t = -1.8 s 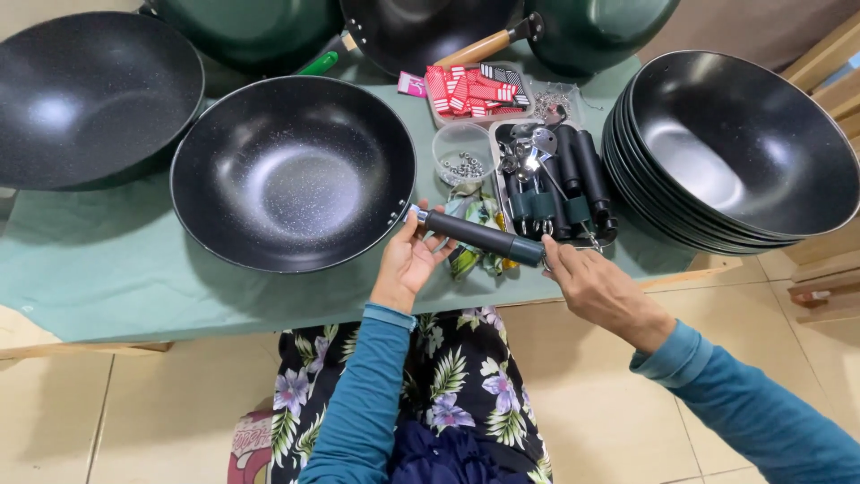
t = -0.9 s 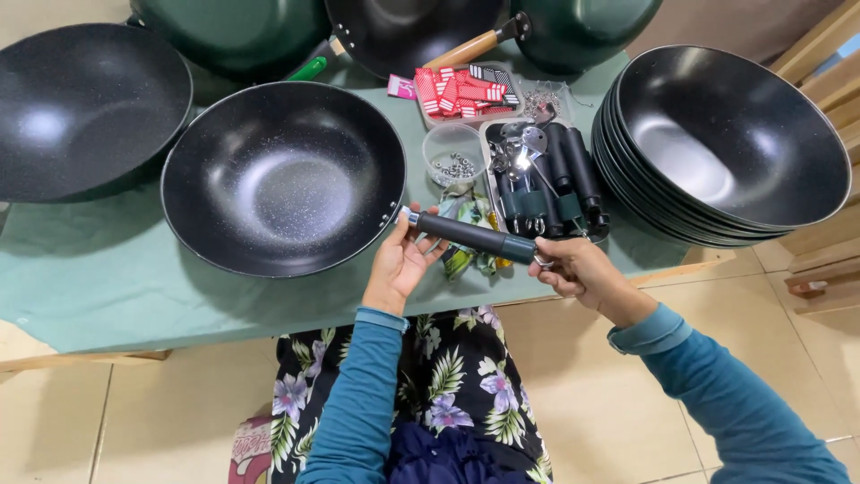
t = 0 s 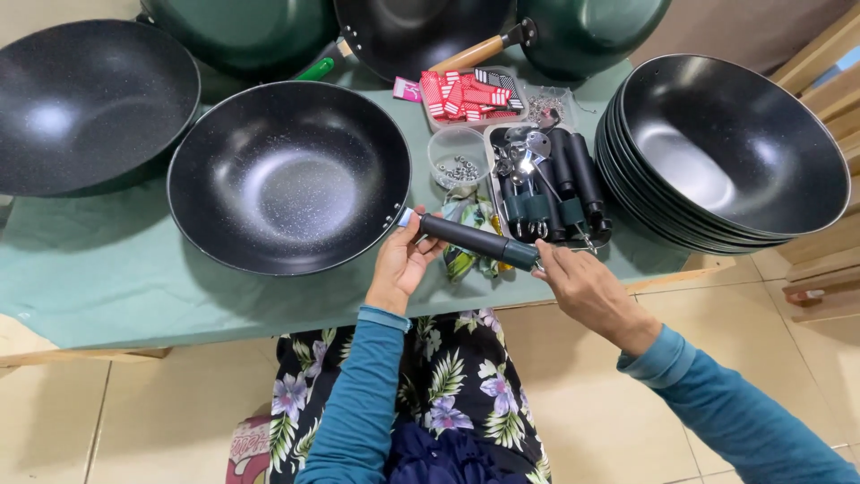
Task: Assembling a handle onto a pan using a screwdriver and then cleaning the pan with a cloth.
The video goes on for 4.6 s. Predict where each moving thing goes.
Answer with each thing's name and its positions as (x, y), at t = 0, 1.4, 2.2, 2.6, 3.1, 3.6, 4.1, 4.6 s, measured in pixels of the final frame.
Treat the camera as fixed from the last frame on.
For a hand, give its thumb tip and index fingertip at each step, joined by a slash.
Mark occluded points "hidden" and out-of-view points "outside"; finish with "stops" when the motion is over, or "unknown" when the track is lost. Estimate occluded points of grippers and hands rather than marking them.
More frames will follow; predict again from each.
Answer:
right hand: (534, 268)/(535, 242) (540, 260)/(536, 231) (539, 248)/(546, 270) (540, 251)/(537, 270) (537, 244)/(532, 268) (535, 267)/(535, 243) (535, 249)/(547, 268) (538, 262)/(540, 255)

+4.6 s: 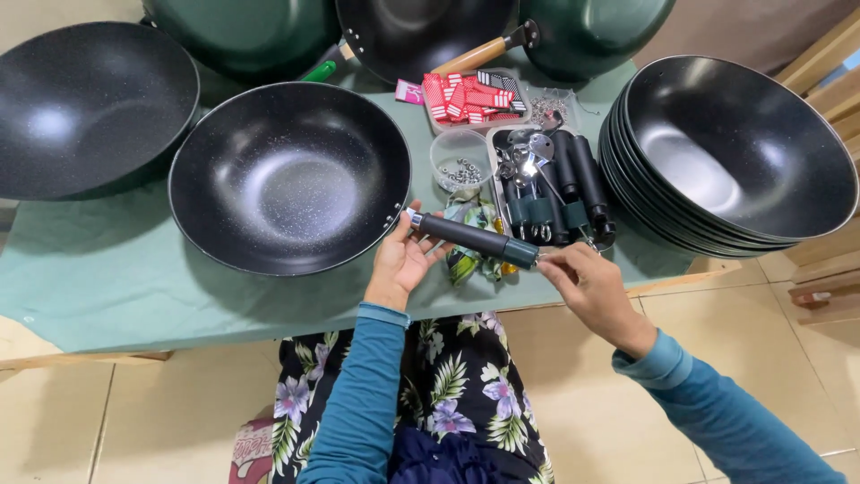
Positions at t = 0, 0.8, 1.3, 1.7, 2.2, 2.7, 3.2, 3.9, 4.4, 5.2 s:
left hand: (405, 213)/(419, 204) (404, 211)/(418, 203) (405, 212)/(418, 204) (406, 211)/(419, 202) (405, 213)/(419, 204) (407, 213)/(420, 204) (407, 212)/(420, 203) (459, 223)/(474, 217) (450, 121)/(461, 113) (448, 106)/(448, 103)
right hand: (540, 266)/(543, 259) (543, 251)/(544, 270) (537, 277)/(539, 254) (541, 245)/(545, 264) (533, 273)/(537, 246) (538, 253)/(554, 273) (540, 250)/(554, 280) (521, 201)/(518, 206) (483, 123)/(485, 120) (457, 114)/(459, 115)

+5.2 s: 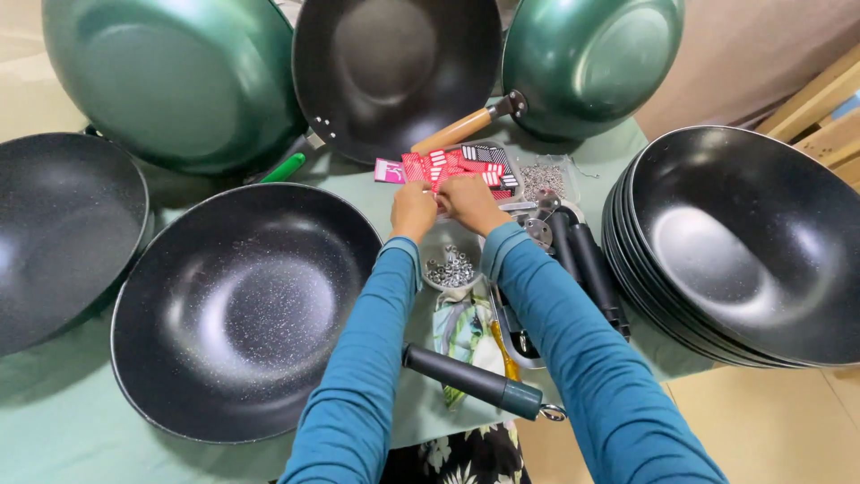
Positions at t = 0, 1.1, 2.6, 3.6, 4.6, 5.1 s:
red and white striped tag: hidden (490, 194) (425, 393) (396, 476) (400, 454) (412, 472)
small metal tag chain: hidden hidden (450, 378) (421, 451) (438, 448) (430, 466)
left hand: (428, 193)/(429, 187) (480, 203)/(485, 184) (405, 378)/(418, 355) (383, 459)/(379, 431) (390, 469)/(360, 431) (417, 476)/(422, 474)
right hand: (440, 198)/(442, 197) (538, 186)/(541, 193) (459, 378)/(451, 369) (428, 453)/(423, 447) (442, 448)/(442, 439) (436, 465)/(433, 458)

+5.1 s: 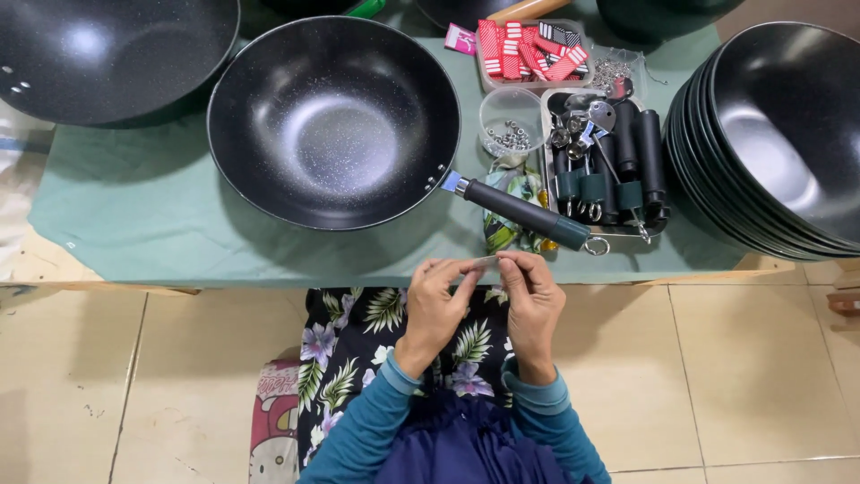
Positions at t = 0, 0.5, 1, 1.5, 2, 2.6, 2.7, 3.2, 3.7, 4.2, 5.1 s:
red and white striped tag: (480, 263) (480, 268) (488, 272) (492, 297) (550, 281) (571, 275) (574, 273) (573, 277) (571, 290) (572, 278) (580, 278)
small metal tag chain: (497, 258) (488, 263) (494, 265) (506, 285) (555, 276) (576, 274) (577, 271) (584, 283) (595, 253) (587, 249) (594, 244)
left hand: (481, 270)/(487, 267) (486, 278)/(485, 258) (475, 278)/(495, 266) (501, 293)/(507, 284) (548, 279)/(540, 275) (573, 278)/(565, 276) (576, 278)/(568, 276) (560, 262)/(556, 262) (566, 277)/(561, 275) (568, 277)/(562, 274) (575, 275)/(569, 272)
right hand: (503, 257)/(500, 253) (493, 263)/(491, 257) (498, 268)/(500, 257) (505, 289)/(513, 283) (552, 278)/(553, 262) (577, 277)/(576, 272) (581, 275)/(583, 269) (594, 285)/(592, 279) (609, 250)/(608, 243) (604, 242)/(613, 211) (607, 246)/(666, 197)

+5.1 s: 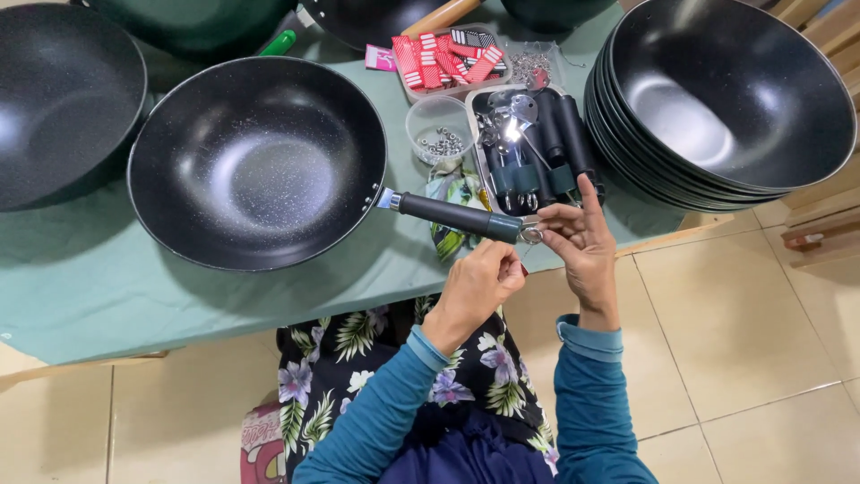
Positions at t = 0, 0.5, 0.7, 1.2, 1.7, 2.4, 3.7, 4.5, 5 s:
red and white striped tag: (523, 270) (529, 266) (534, 270) (541, 275) (546, 274) (546, 278) hidden hidden hidden
left hand: (518, 268)/(512, 267) (523, 263)/(520, 259) (531, 266)/(528, 262) (533, 272)/(534, 266) (537, 274)/(538, 268) (535, 270)/(536, 267) (533, 241)/(528, 237) (536, 242)/(536, 237) (537, 242)/(536, 237)
right hand: (543, 234)/(585, 178) (536, 238)/(580, 170) (543, 237)/(593, 169) (544, 233)/(574, 168) (546, 242)/(580, 170) (539, 238)/(547, 219) (536, 246)/(536, 238) (540, 242)/(535, 241) (543, 242)/(542, 239)

